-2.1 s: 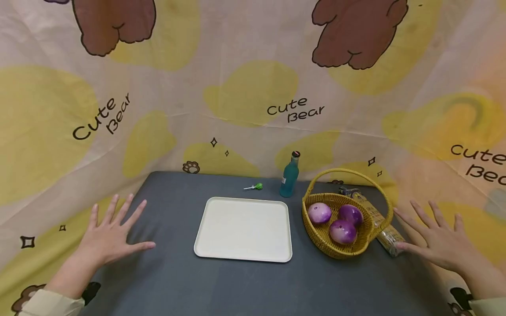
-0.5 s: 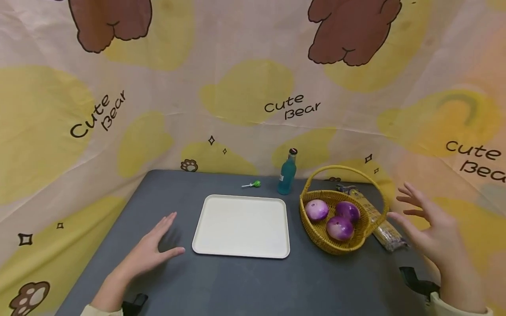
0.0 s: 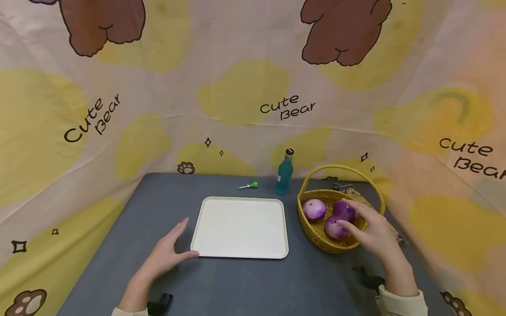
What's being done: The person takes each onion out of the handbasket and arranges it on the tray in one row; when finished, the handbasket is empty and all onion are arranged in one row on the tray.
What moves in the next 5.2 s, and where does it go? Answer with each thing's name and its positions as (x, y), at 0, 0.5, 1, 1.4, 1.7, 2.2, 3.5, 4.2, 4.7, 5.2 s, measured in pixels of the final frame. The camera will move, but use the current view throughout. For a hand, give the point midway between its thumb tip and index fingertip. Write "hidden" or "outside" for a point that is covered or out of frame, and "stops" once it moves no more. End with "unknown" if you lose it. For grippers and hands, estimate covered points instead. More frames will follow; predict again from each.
purple onion: (337, 227) (337, 227) (336, 227) (337, 221) (332, 215) (308, 209) (244, 208) (220, 213) (213, 219) (213, 217)
right hand: (339, 214) (331, 220) (333, 227) (332, 220) (328, 214) (304, 210) (239, 208) (214, 212) (207, 217) (205, 215)

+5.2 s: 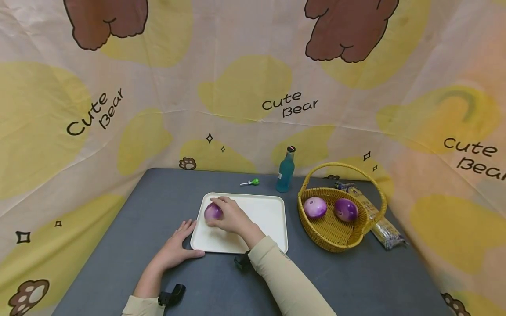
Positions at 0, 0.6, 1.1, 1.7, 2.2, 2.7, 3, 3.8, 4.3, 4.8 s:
right hand: (206, 211) (211, 205) (223, 199) (243, 191) (268, 192) (290, 193) (300, 193) (314, 202) (312, 205) (319, 200)

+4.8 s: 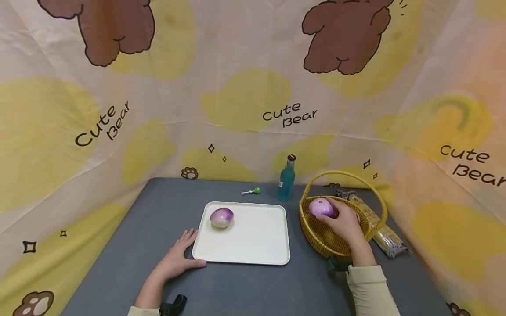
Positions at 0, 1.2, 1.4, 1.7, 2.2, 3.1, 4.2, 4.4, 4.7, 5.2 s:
pale purple onion: (321, 209) (294, 205) (288, 207) (278, 207) (262, 210) (250, 218) stops
right hand: (320, 207) (293, 205) (286, 206) (277, 207) (260, 209) (248, 215) (253, 213) (255, 210) (261, 207) (276, 204)

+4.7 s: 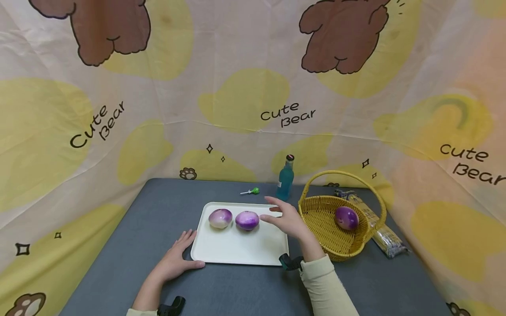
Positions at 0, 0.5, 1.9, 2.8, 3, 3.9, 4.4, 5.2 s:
dark purple onion: (346, 219) (346, 219) (346, 219) (341, 216) (339, 217) (321, 211) (302, 209) (280, 214)
right hand: (259, 207) (275, 205) (331, 205) (338, 216) (336, 216) (320, 208) (302, 207) (278, 211)

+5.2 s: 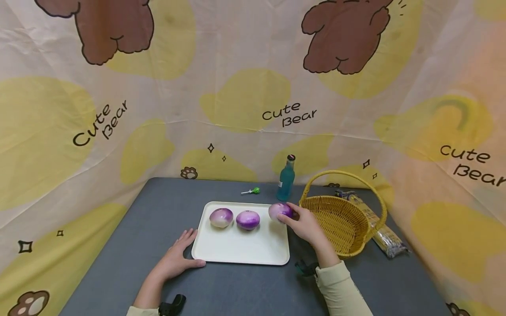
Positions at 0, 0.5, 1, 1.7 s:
dark purple onion: (281, 213) (275, 219) (273, 221) (272, 222)

